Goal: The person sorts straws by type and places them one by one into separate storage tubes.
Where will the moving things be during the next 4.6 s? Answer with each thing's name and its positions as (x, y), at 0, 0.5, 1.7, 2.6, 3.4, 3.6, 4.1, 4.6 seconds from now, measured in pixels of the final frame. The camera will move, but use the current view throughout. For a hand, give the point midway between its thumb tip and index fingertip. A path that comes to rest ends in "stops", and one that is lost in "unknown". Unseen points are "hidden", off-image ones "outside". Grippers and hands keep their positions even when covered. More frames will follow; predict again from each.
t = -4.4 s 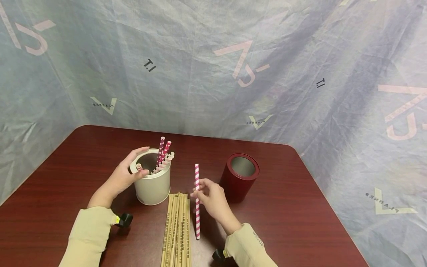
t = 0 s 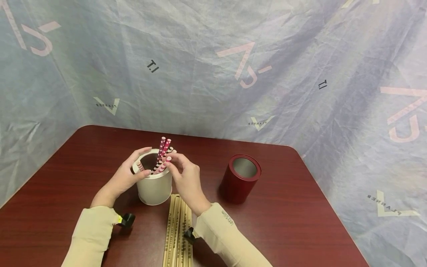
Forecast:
dark red storage tube: (240, 179) (240, 179) (240, 179) (239, 179) (228, 180) stops
left hand: (151, 160) (150, 159) (150, 160) (150, 160) (150, 160) (150, 159) (148, 156) (127, 148)
right hand: (165, 159) (180, 156) (236, 150) (251, 161) (237, 166) stops

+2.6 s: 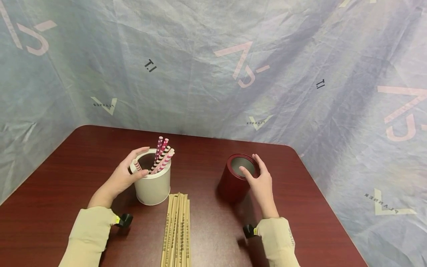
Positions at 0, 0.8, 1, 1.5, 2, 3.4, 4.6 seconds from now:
dark red storage tube: (238, 179) (226, 180) stops
left hand: (147, 159) (147, 159) (148, 159) (145, 156) (125, 148) (148, 203) (168, 220)
right hand: (249, 160) (235, 166) stops

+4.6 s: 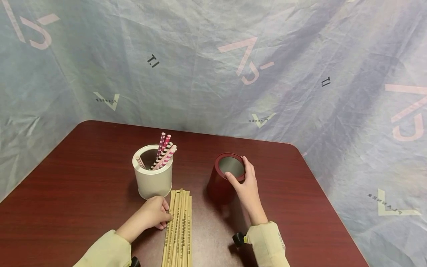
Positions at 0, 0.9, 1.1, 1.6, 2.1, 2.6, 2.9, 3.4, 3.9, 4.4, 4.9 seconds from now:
brown paper-wrapped straw: (168, 228) (172, 228) (172, 228) (173, 228) (172, 227) (165, 223) (172, 215) (186, 181) (203, 162) (211, 161) (225, 164)
left hand: (170, 215) (172, 217) (172, 217) (176, 218) (172, 216) (176, 208) (182, 198) (190, 176) (207, 163) (217, 163) (228, 162)

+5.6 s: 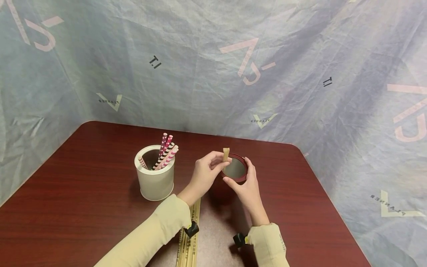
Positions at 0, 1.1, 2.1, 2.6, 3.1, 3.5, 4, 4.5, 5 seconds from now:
brown paper-wrapped straw: (225, 164) (231, 175) stops
left hand: (230, 161) (217, 163) (201, 188) (194, 200) (188, 205) (188, 209) (190, 212) (190, 212) (192, 215)

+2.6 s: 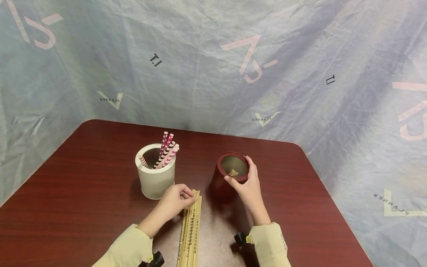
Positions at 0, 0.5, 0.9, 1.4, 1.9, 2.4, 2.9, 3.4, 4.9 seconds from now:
left hand: (195, 199) (189, 204) (189, 208) (191, 210) (191, 211) (193, 214) (192, 212) (190, 212) (193, 214)

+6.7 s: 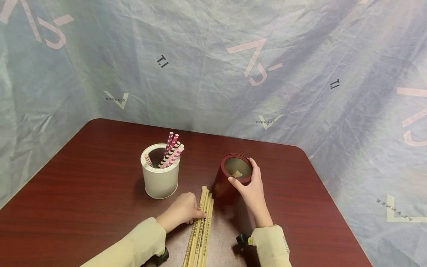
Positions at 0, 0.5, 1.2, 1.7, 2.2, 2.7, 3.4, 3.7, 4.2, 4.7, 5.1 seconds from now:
brown paper-wrapped straw: (196, 225) (189, 224) (200, 186) (203, 162) (206, 156) (223, 164) (232, 164) (232, 163) (242, 175) stops
left hand: (200, 217) (200, 210) (207, 179) (211, 164) (219, 155) (230, 163) (237, 165) (237, 164) (235, 165) (215, 168) (207, 183)

